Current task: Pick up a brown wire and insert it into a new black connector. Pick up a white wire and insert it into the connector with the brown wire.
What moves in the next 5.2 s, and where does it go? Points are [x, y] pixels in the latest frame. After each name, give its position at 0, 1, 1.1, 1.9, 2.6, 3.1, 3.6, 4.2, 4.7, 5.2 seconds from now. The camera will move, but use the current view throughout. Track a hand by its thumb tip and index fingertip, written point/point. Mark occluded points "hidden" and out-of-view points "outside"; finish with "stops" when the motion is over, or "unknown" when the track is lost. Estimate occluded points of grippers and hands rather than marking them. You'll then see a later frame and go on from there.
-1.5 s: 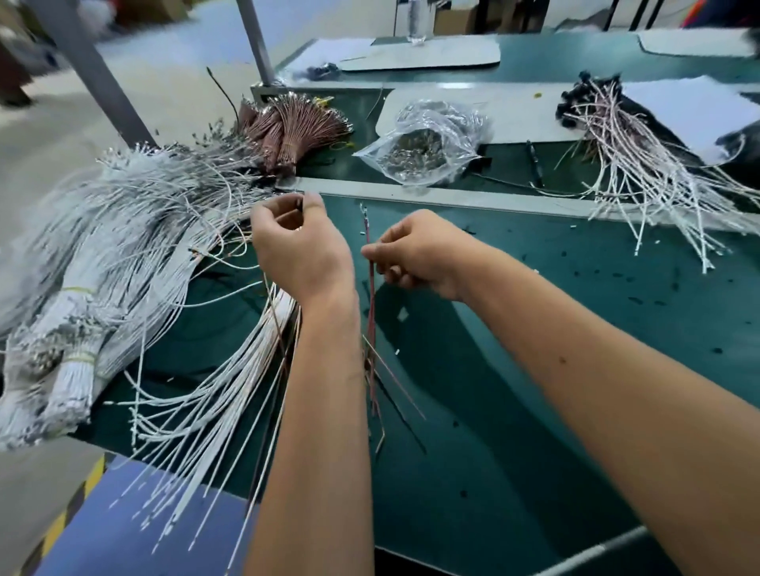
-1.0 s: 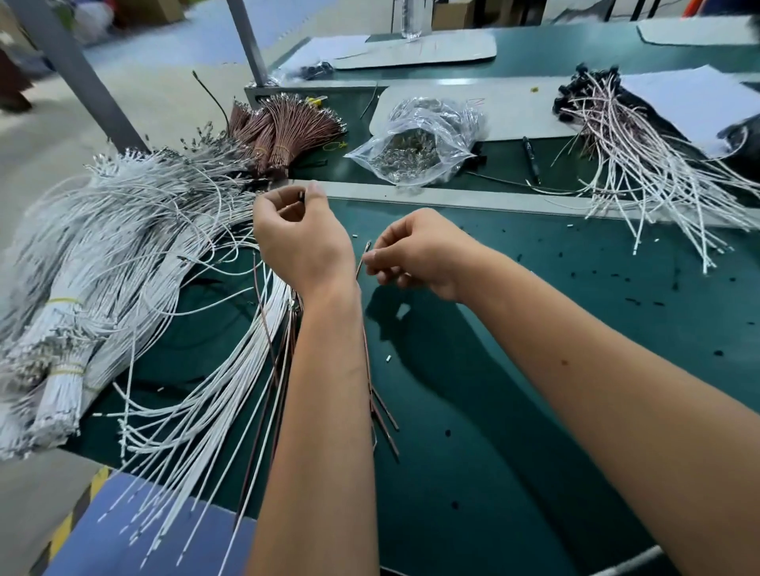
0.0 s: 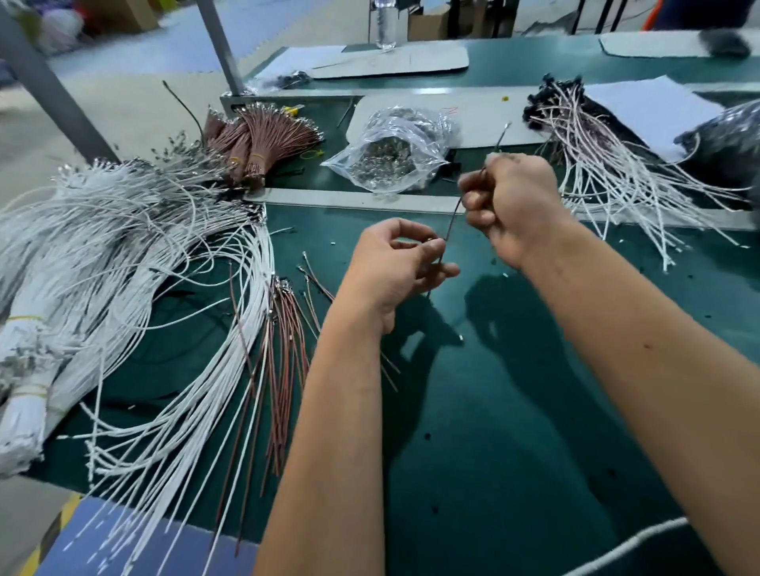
small black connector: hidden [498, 239] [501, 238] [515, 240] [520, 243] [462, 212] [237, 221] hidden hidden [514, 194]
brown wire: [460, 202] [629, 214] [629, 213] [632, 219] [559, 229] [447, 203] hidden hidden [317, 283] [499, 296]
white wire: hidden hidden hidden hidden hidden hidden hidden [272, 368] [354, 173] [511, 237]
left hand: [439, 246]/[430, 242] [505, 253]/[487, 228] [509, 252]/[488, 227] [516, 252]/[504, 246] [531, 250]/[523, 238] [459, 202]/[453, 203] [232, 212]/[234, 219] [235, 238]/[231, 230] [335, 225]/[334, 213] [512, 183]/[511, 173]
right hand: [488, 167]/[484, 171] [554, 228]/[565, 223] [555, 227]/[566, 224] [542, 233]/[555, 230] [529, 225]/[531, 234] [485, 252]/[490, 275] [323, 266]/[354, 278] [248, 234]/[271, 245] [365, 102]/[360, 121] [519, 253]/[508, 273]

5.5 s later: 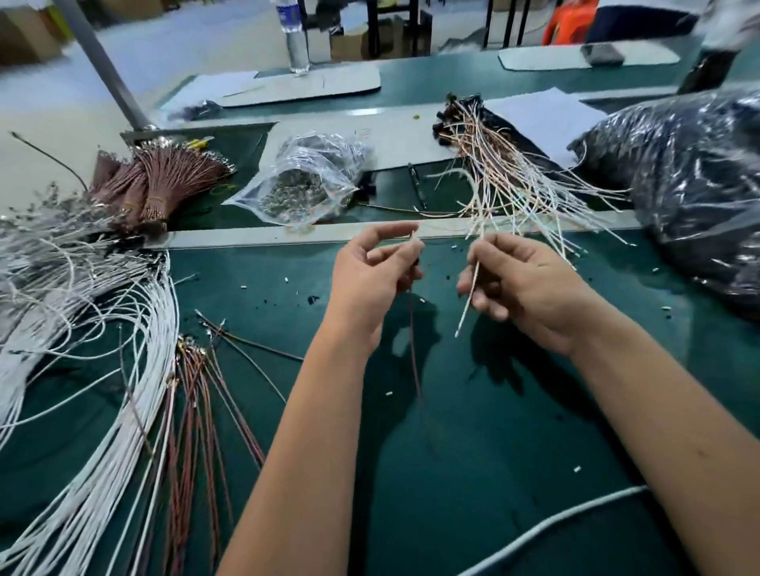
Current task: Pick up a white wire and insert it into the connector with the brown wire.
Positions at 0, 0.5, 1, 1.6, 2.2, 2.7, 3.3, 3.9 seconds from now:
small black connector: [411, 239] [418, 277] [422, 278] [431, 279] [438, 276] [438, 269] [443, 274] [448, 268]
brown wire: [413, 344] [412, 369] [414, 371] [402, 377] [359, 377] hidden hidden hidden
white wire: [477, 196] [543, 180] [570, 152] [580, 197] [588, 214] [591, 211] [598, 229] [594, 247]
left hand: [420, 249]/[417, 231] [428, 297]/[415, 276] [431, 298]/[420, 275] [435, 296]/[435, 275] [438, 288]/[434, 275] [440, 281]/[433, 272] [442, 291]/[438, 274] [436, 278]/[440, 269]
right hand: [474, 248]/[475, 262] [484, 231]/[495, 217] [459, 240]/[473, 225] [454, 248]/[461, 243] [453, 259]/[466, 252] [456, 257]/[469, 254] [466, 256]/[479, 255] [463, 259]/[467, 268]

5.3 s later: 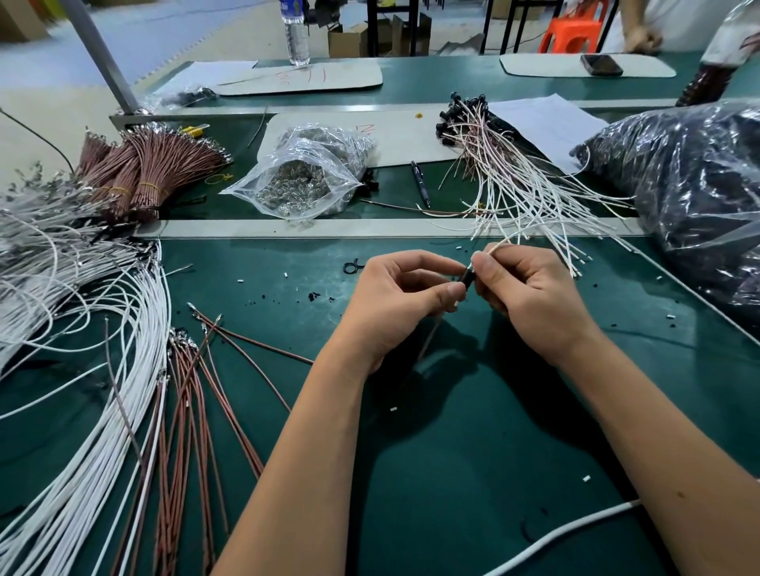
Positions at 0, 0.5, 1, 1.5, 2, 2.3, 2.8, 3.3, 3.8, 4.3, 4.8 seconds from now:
small black connector: [467, 278] [450, 254] [433, 247] [415, 239] [408, 240] [416, 239] [430, 249] [433, 262] [432, 262] [438, 266] [435, 272]
brown wire: [425, 347] [445, 360] [458, 342] [441, 354] [409, 355] [395, 350] [409, 348] [413, 358] [434, 365] [469, 370] [466, 374]
white wire: [623, 243] [509, 205] [460, 197] [406, 232] [425, 349] [460, 407] [465, 416] [465, 427] [483, 429] [492, 443] [490, 433]
left hand: [460, 291]/[460, 276] [454, 274]/[449, 264] [444, 253]/[440, 251] [425, 241]/[420, 237] [410, 245]/[413, 237] [420, 245]/[424, 234] [424, 249]/[434, 234] [423, 246]/[424, 251] [420, 244]/[421, 244] [436, 265]/[421, 249] [434, 273]/[421, 256]
right hand: [472, 254]/[484, 296] [442, 284]/[452, 298] [442, 288]/[449, 299] [421, 294]/[439, 319] [412, 332]/[437, 360] [429, 350]/[444, 371] [430, 315]/[441, 334] [430, 299]/[439, 315] [441, 289]/[441, 303] [447, 285]/[444, 299] [444, 295]/[440, 303]

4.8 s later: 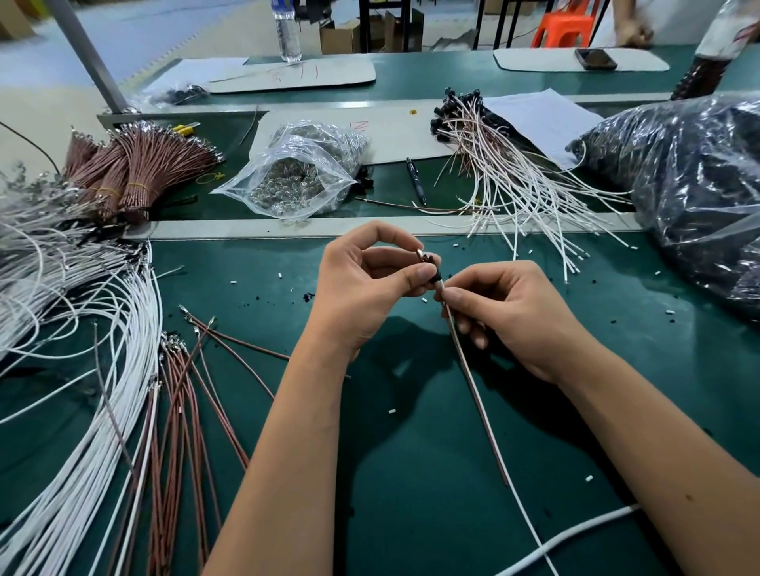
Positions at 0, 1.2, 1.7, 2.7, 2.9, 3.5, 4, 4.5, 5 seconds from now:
brown wire: [465, 374] [463, 381] [455, 384] [454, 377] [451, 371] [451, 374] [450, 371] [452, 377] [454, 381]
left hand: [432, 272]/[418, 255] [438, 277]/[420, 249] [433, 278]/[416, 250] [435, 280]/[415, 252] [438, 286]/[421, 256] [437, 284]/[411, 257] [437, 295]/[413, 267] [446, 283]/[439, 264] [444, 285]/[432, 275]

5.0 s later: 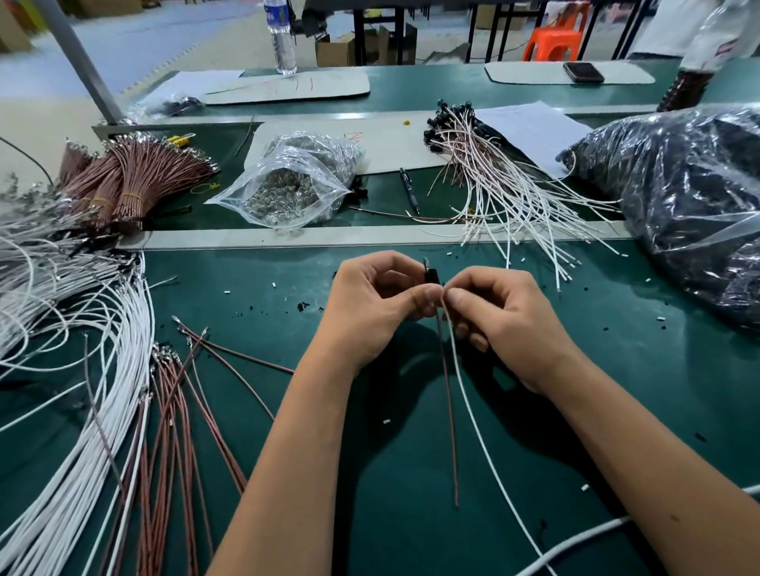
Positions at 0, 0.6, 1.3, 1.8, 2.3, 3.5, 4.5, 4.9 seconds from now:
small black connector: [431, 278] [438, 295] [438, 300] [439, 295] [439, 292] [269, 245] [429, 277] [424, 274]
brown wire: [448, 390] [450, 403] [424, 394] [424, 388] [427, 380] [320, 346] hidden hidden
white wire: [480, 439] [480, 454] [484, 461] [484, 457] [484, 449] [420, 380] [466, 434] [466, 423]
left hand: [437, 293]/[425, 283] [440, 321]/[419, 296] [427, 317]/[415, 298] [425, 315]/[417, 295] [421, 306]/[418, 289] [286, 254]/[276, 241] [431, 296]/[432, 275] [427, 291]/[428, 271]
right hand: [447, 294]/[440, 302] [438, 302]/[438, 288] [428, 315]/[432, 296] [429, 308]/[433, 289] [430, 300]/[433, 282] [287, 201]/[281, 205] [447, 263]/[446, 250] [447, 271]/[445, 263]

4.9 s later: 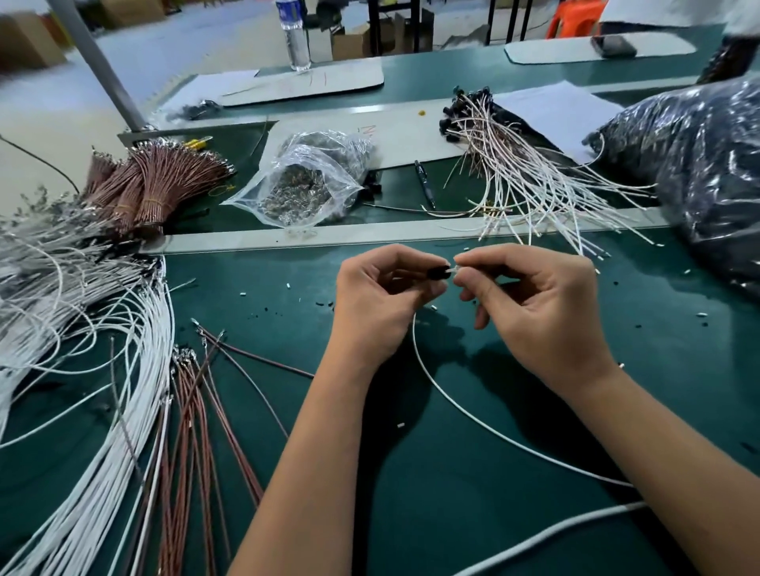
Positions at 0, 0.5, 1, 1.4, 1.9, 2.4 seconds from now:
small black connector: [438, 273] [438, 281] [440, 292] [451, 282] [458, 207] [496, 66]
brown wire: hidden hidden hidden hidden [454, 378] [521, 149]
white wire: [484, 428] [481, 433] [478, 447] [474, 463] [517, 430] [593, 195]
tiny clear bulb: [452, 270] [449, 279] [451, 291] [462, 273] [459, 195] [494, 56]
left hand: [442, 290]/[442, 270] [440, 294]/[438, 278] [440, 302]/[440, 289] [455, 296]/[446, 282] [474, 219]/[456, 220] [471, 178]/[479, 197]
right hand: [462, 269]/[460, 262] [458, 284]/[454, 282] [454, 297]/[453, 296] [462, 278]/[470, 284] [464, 250]/[460, 284] [505, 91]/[521, 110]

